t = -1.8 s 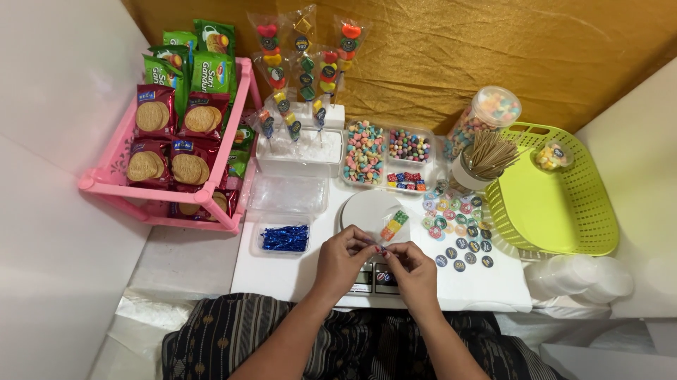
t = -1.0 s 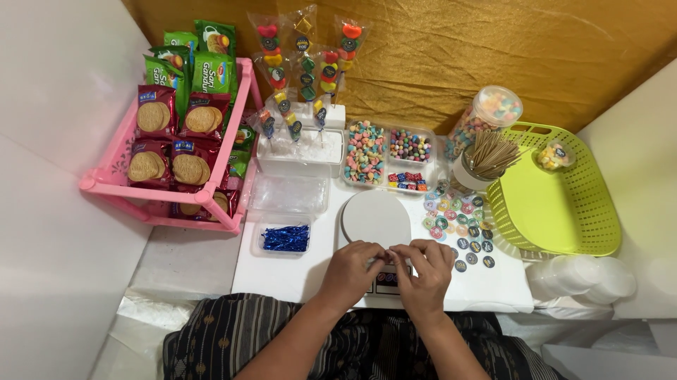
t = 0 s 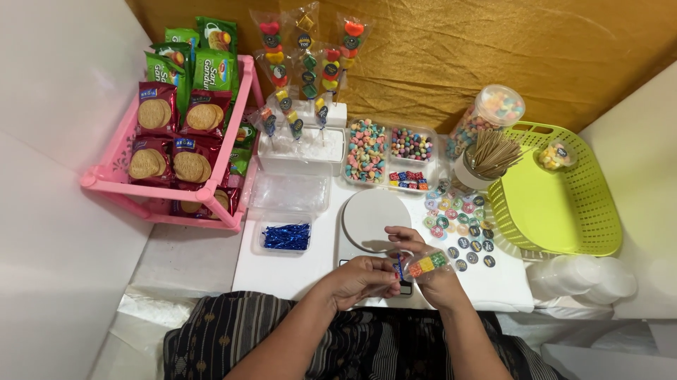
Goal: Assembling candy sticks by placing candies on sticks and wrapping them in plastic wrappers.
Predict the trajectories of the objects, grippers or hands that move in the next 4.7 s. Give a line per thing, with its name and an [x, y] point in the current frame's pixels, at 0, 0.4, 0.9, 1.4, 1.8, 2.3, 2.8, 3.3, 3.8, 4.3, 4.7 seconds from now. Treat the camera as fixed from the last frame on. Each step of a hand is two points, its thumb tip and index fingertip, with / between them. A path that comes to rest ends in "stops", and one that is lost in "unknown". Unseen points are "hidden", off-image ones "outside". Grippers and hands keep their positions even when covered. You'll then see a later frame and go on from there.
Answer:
wrapped rainbow candy stick: [422, 266] [410, 251] [401, 232] [400, 230] [402, 231] [400, 230] [400, 230] [396, 231] [393, 232] [381, 240] [374, 246]
blue twist tie: [400, 267] [394, 262] [385, 248] [386, 246] [386, 246] [386, 246] [389, 248] [387, 249] [391, 252] [386, 256] [382, 262]
left hand: [394, 278]/[392, 274] [391, 266]/[387, 261] [383, 251]/[380, 246] [384, 251]/[381, 245] [383, 251]/[382, 245] [385, 252]/[381, 245] [386, 257]/[383, 251] [382, 254]/[382, 249] [372, 239]/[366, 222] [363, 233]/[365, 238] [358, 227]/[358, 238]
right hand: [395, 274]/[391, 246] [389, 260]/[389, 253] [393, 253]/[393, 250] [390, 252]/[390, 245] [391, 252]/[391, 247] [391, 252]/[391, 249] [391, 253]/[389, 247] [390, 255]/[388, 248] [391, 256]/[388, 247] [385, 263]/[382, 255] [381, 268]/[378, 261]

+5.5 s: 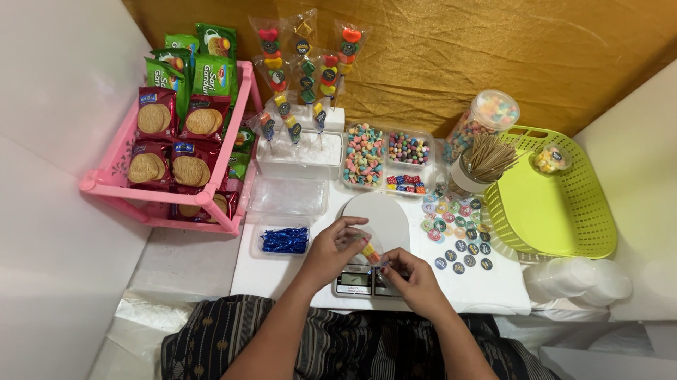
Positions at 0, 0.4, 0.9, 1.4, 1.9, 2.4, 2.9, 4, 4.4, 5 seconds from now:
wrapped rainbow candy stick: [370, 252] [371, 253] [368, 253] [368, 249] [379, 241] [380, 240] [373, 241] [365, 238] [377, 244] [377, 246]
blue twist tie: [383, 265] [385, 264] [383, 264] [384, 262] [390, 257] [388, 257] [389, 251] [382, 246] [390, 254] [392, 256]
left hand: [365, 244]/[366, 225] [363, 256]/[366, 218] [356, 252]/[365, 220] [357, 248]/[361, 215] [374, 263]/[361, 226] [385, 264]/[382, 251] [381, 259]/[378, 247] [377, 255]/[375, 241] [383, 263]/[385, 250] [385, 265]/[384, 254]
right hand: [383, 271]/[379, 265] [384, 271]/[380, 265] [384, 270]/[379, 263] [386, 268]/[381, 262] [392, 263]/[389, 254] [392, 261]/[389, 253] [390, 261]/[395, 242] [390, 259]/[388, 247] [395, 254]/[391, 251] [398, 256]/[395, 251]

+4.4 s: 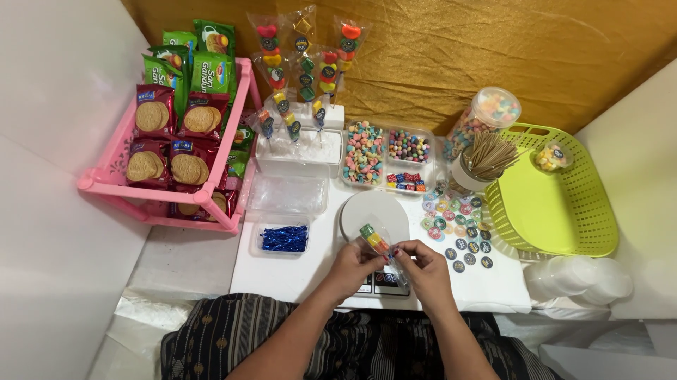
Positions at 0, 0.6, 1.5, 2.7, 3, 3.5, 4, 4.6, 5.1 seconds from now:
wrapped rainbow candy stick: [377, 243] [377, 245] [371, 240] [355, 229] [356, 230] [364, 233] [374, 241] [377, 240] [372, 234]
blue twist tie: [390, 253] [392, 256] [389, 251] [372, 236] [374, 238] [379, 243] [386, 254] [387, 256] [384, 251]
left hand: [383, 262]/[385, 249] [385, 264]/[384, 254] [383, 256]/[384, 250] [366, 241]/[368, 234] [367, 244]/[370, 239] [371, 249]/[371, 241] [376, 260]/[379, 251] [381, 262]/[382, 242] [379, 253]/[378, 242]
right hand: [395, 253]/[391, 250] [399, 255]/[395, 250] [393, 257]/[390, 254] [407, 265]/[400, 244] [398, 262]/[395, 251] [412, 250]/[407, 241] [393, 260]/[393, 250] [394, 258]/[393, 252] [393, 260]/[388, 254]

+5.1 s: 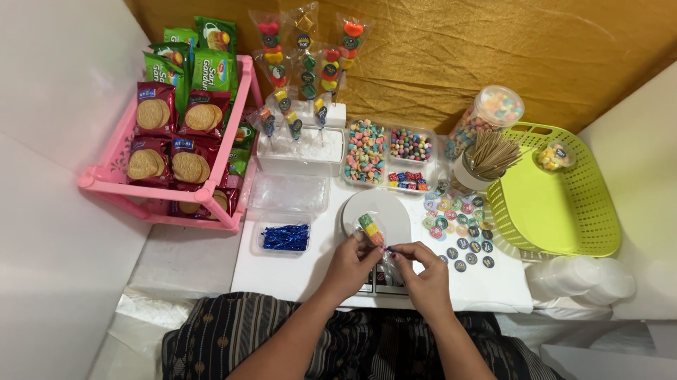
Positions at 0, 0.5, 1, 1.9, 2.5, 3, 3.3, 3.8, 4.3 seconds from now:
wrapped rainbow candy stick: [373, 233] [380, 239] [385, 242] [378, 235] [388, 250] [370, 229] [376, 227] [384, 228] [385, 232]
left hand: [381, 252]/[380, 242] [382, 260]/[383, 246] [382, 263]/[381, 258] [381, 255]/[385, 243] [375, 263]/[377, 238] [373, 248]/[374, 231] [382, 265]/[372, 226] [379, 262]/[380, 234] [382, 255]/[382, 240]

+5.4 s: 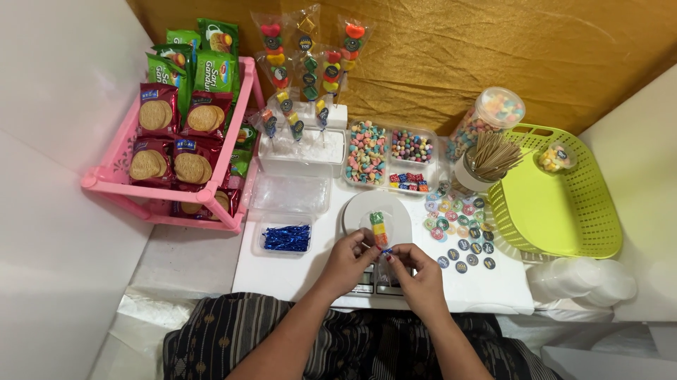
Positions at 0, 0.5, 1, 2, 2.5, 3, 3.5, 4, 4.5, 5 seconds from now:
wrapped rainbow candy stick: [380, 233] [377, 232] [375, 234] [394, 250] [392, 252] [394, 252] [391, 245] [375, 242] stops
left hand: [378, 252]/[380, 245] [378, 254]/[378, 244] [377, 254]/[380, 241] [387, 270]/[387, 262] [373, 245]/[376, 245] [362, 232]/[367, 236] [382, 260]/[380, 245] [366, 248]/[365, 230] [359, 238]/[353, 215] [362, 242]/[368, 224]
right hand: [391, 261]/[387, 255] [393, 260]/[389, 254] [394, 258]/[390, 254] [397, 257]/[393, 250] [395, 259]/[390, 253] [398, 257]/[393, 250] [395, 255]/[391, 244] [396, 256]/[395, 237] [429, 251]/[433, 235] [430, 250]/[434, 240]

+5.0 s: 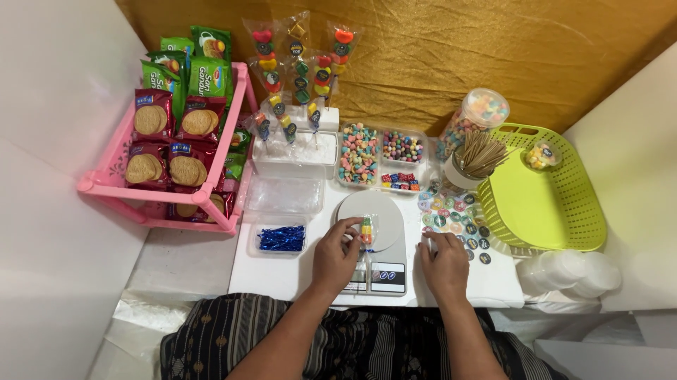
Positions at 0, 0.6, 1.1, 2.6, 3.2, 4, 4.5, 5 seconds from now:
round dark sticker: [472, 244] [470, 243] [469, 243] [454, 246] stops
left hand: [357, 238]/[362, 220] [359, 239]/[364, 222] [370, 246]/[378, 231] [437, 250]/[441, 244] [440, 247]/[437, 239] stops
right hand: [424, 245]/[427, 236] [444, 238]/[450, 220] [460, 246]/[458, 233] [461, 242]/[453, 236] [450, 249]/[451, 241] [458, 246]/[453, 242] stops

